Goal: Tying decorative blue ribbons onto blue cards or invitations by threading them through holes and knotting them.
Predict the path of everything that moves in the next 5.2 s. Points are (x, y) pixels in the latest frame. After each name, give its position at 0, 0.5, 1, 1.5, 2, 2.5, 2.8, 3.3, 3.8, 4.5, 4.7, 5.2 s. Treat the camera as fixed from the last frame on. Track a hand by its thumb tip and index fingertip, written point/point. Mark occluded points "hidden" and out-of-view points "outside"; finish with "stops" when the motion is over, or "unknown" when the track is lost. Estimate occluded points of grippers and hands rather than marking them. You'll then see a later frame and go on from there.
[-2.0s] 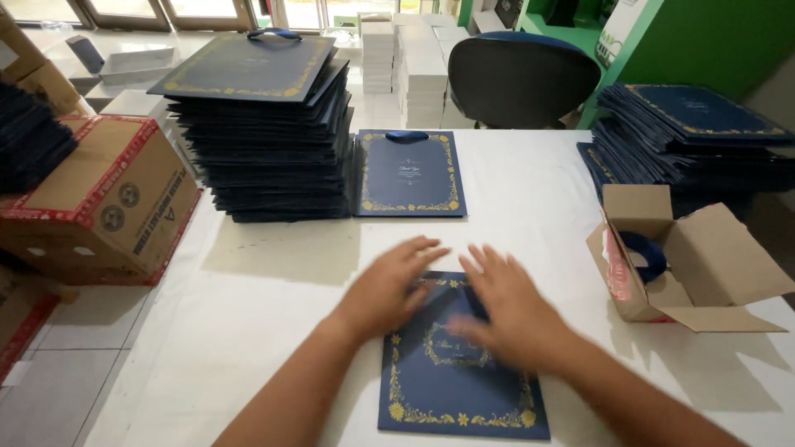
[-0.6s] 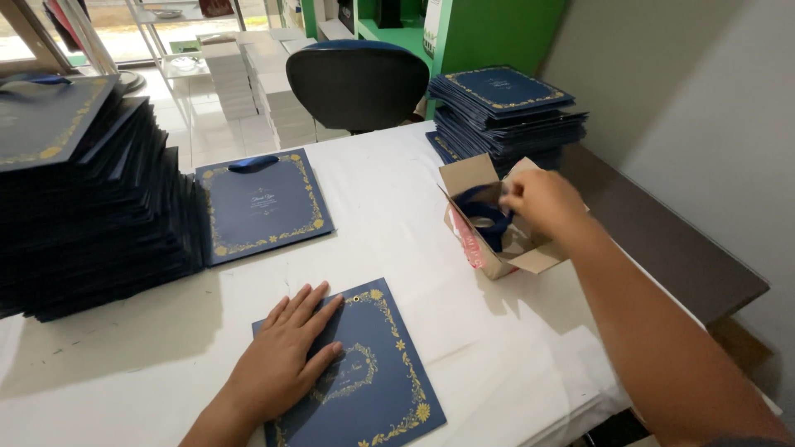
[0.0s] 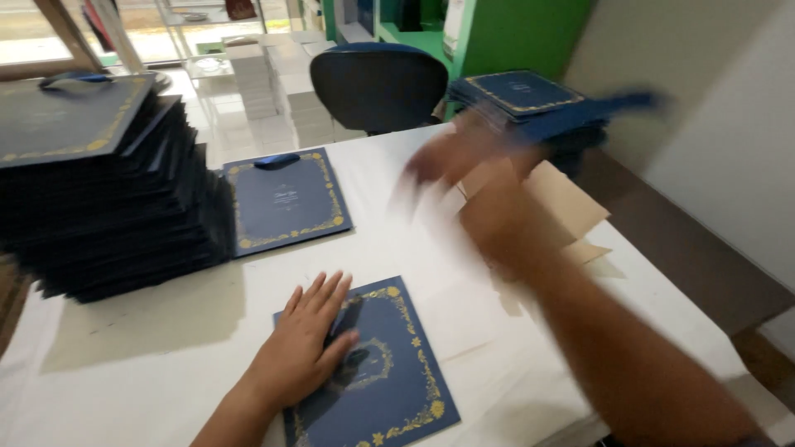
blue satin ribbon: (565, 118) (372, 322) (382, 296) (465, 296) (470, 301) (460, 300) stops
left hand: (358, 332)/(352, 277) (345, 338)/(341, 337) (316, 323)/(315, 324) (362, 321)/(351, 336) (355, 324)/(356, 334) (335, 293)/(340, 318) (343, 301)/(348, 305) (346, 307)/(350, 300) (348, 306)/(351, 300) (348, 310)/(353, 313) (341, 315)/(355, 312) (344, 318)/(354, 311)
right hand: (466, 184)/(422, 173) (370, 315)/(368, 286) (411, 258)/(406, 241) (361, 299)/(363, 277) (353, 319)/(341, 293) (355, 315)/(352, 309) (358, 305)/(354, 305) (358, 310)/(351, 305) (359, 306)/(353, 304) (364, 312)/(357, 316) (366, 311)/(361, 313) (358, 303)/(356, 314)

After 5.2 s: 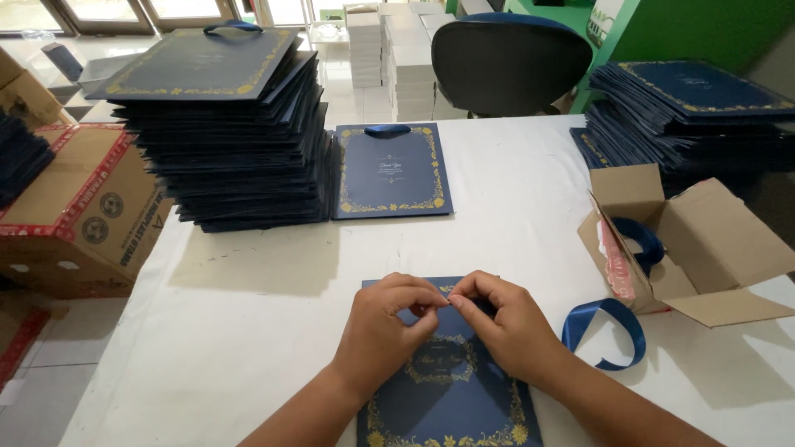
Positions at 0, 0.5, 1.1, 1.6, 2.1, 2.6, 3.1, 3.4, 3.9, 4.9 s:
navy paper bag with gold floral border: (441, 361) (441, 361) (441, 361) (420, 379) (437, 421) (439, 422) (441, 426) (436, 432) (441, 432) (435, 425)
blue satin ribbon: (578, 320) (574, 320) (581, 314) (586, 310) (584, 316) (583, 318) (581, 316) (579, 315) (581, 316) (456, 349)
left hand: (435, 309)/(448, 305) (441, 298)/(441, 308) (444, 299)/(439, 244) (439, 307)/(427, 282) (436, 340)/(437, 329) (437, 337)/(437, 328) (402, 325)/(441, 336) (427, 337)/(431, 338) (432, 337)/(439, 346) (432, 319)/(446, 306)
right hand: (452, 297)/(446, 306) (453, 305)/(446, 287) (463, 291)/(461, 290) (459, 302)/(457, 306) (453, 336)/(457, 334) (448, 334)/(453, 333) (450, 336)/(454, 341) (444, 342)/(447, 346) (444, 343)/(447, 348) (477, 339)/(476, 327)

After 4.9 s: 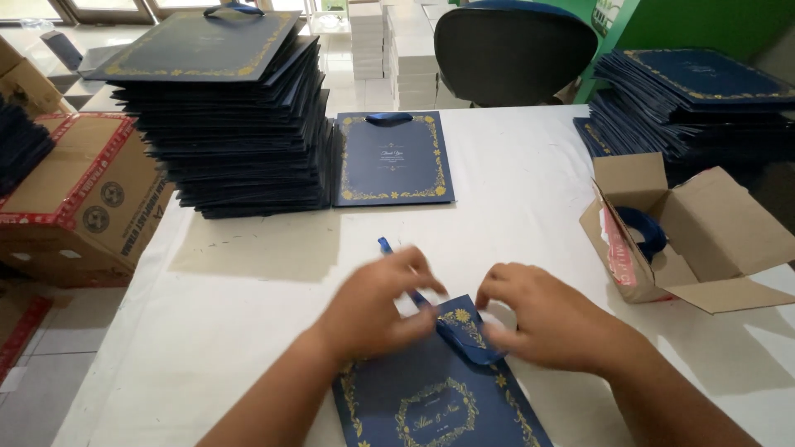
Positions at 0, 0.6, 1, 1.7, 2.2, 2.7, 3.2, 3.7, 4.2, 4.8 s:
navy paper bag with gold floral border: (436, 410) (436, 410) (432, 413) (455, 414) stops
blue satin ribbon: (457, 338) (440, 266) (422, 246) (404, 265) (360, 260) (399, 297) (406, 255) (407, 255) (433, 287) (453, 289)
left hand: (434, 308)/(448, 295) (439, 287)/(430, 275) (397, 262)/(415, 245) (314, 220)/(329, 188) (268, 228)/(231, 175) (342, 224)/(372, 202) (305, 210)/(319, 179) (308, 212)/(311, 183) (439, 309)/(459, 231) (448, 287)/(455, 260)
right hand: (479, 328)/(478, 317) (444, 331)/(458, 324) (462, 284)/(436, 289) (479, 265)/(452, 288) (480, 257)/(455, 266) (475, 271)/(453, 302) (472, 301)/(468, 312) (464, 277)/(464, 300) (471, 281)/(452, 273) (472, 280)/(466, 295)

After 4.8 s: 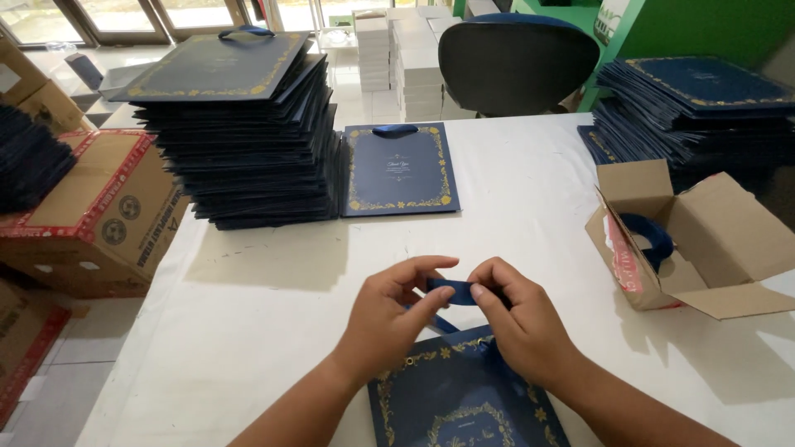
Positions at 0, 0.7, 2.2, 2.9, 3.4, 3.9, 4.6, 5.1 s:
blue satin ribbon: (457, 293) (461, 292) (470, 303) (473, 302) (476, 301) stops
left hand: (451, 291)/(459, 265) (447, 302)/(450, 290) (446, 296)/(442, 299) (443, 302)/(450, 297) (452, 302)/(455, 294) (449, 298)/(453, 292) (438, 304)/(454, 305) (439, 299)/(451, 300)
right hand: (476, 285)/(470, 299) (462, 298)/(457, 293) (452, 301)/(451, 302) (457, 298)/(453, 303) (463, 297)/(458, 296) (465, 301)/(460, 299) (466, 303)/(463, 311) (456, 293)/(454, 301)

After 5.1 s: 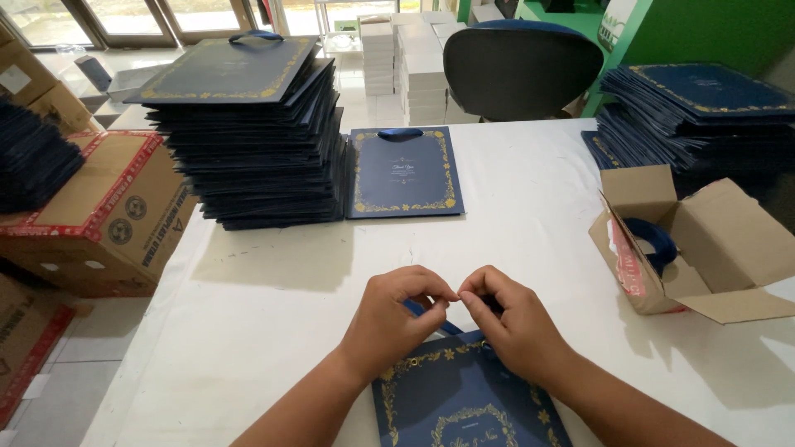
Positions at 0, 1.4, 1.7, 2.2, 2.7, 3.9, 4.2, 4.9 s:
navy paper bag with gold floral border: (473, 421) (471, 420) (476, 417) (504, 395) (504, 396) (502, 400) (502, 402) (507, 397)
blue satin ribbon: (487, 304) (479, 302) (483, 303) (514, 289) (515, 287) (511, 280) (510, 282) (480, 290)
left hand: (445, 301)/(458, 302) (410, 366)/(393, 354) (420, 343)/(404, 339) (443, 315)/(433, 324) (441, 316)/(432, 324) (426, 319)/(438, 321) (430, 330)/(434, 324) (414, 304)/(425, 281)
right hand: (462, 295)/(460, 303) (461, 299)/(457, 301) (465, 301)/(460, 297) (459, 332)/(464, 333) (453, 334)/(459, 334) (448, 339)/(458, 342) (447, 342)/(459, 348) (430, 381)/(435, 319)

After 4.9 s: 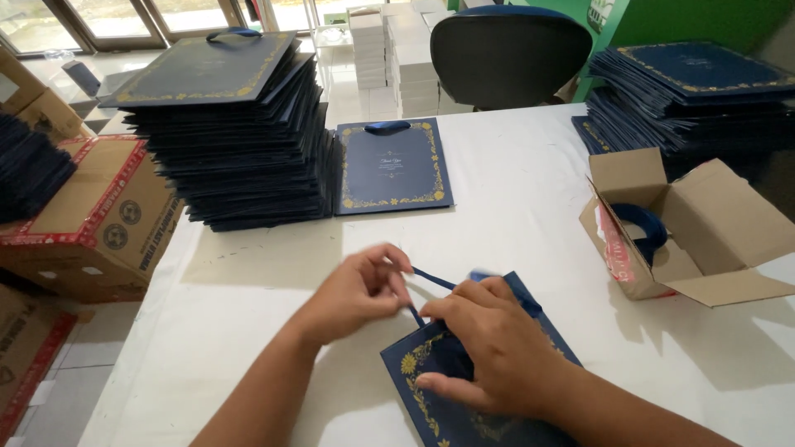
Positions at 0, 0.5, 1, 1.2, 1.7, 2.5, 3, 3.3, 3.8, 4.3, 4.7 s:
navy paper bag with gold floral border: (494, 392) (492, 387) (468, 420) (458, 425) (459, 424) (448, 422) stops
blue satin ribbon: (466, 286) (453, 303) (456, 328) (455, 332) (453, 334) (454, 350) (442, 339) (439, 327) (449, 346) (451, 358) (448, 356)
left hand: (403, 301)/(412, 278) (358, 239)/(344, 211) (412, 317)/(387, 332) (411, 312)/(400, 327) (416, 302)/(411, 316) (419, 316)/(421, 292) (417, 330)/(417, 339) (415, 321)/(415, 334) (417, 318)/(420, 315) (390, 314)/(369, 330) (394, 304)/(369, 322)
right hand: (418, 379)/(423, 316) (504, 259)/(483, 234) (483, 316)/(504, 304) (471, 322)/(480, 315) (469, 310)/(476, 313) (461, 315)/(470, 319) (465, 354)/(476, 345) (461, 350)/(473, 331) (461, 315)/(461, 317) (469, 309)/(479, 317) (467, 301)/(474, 305)

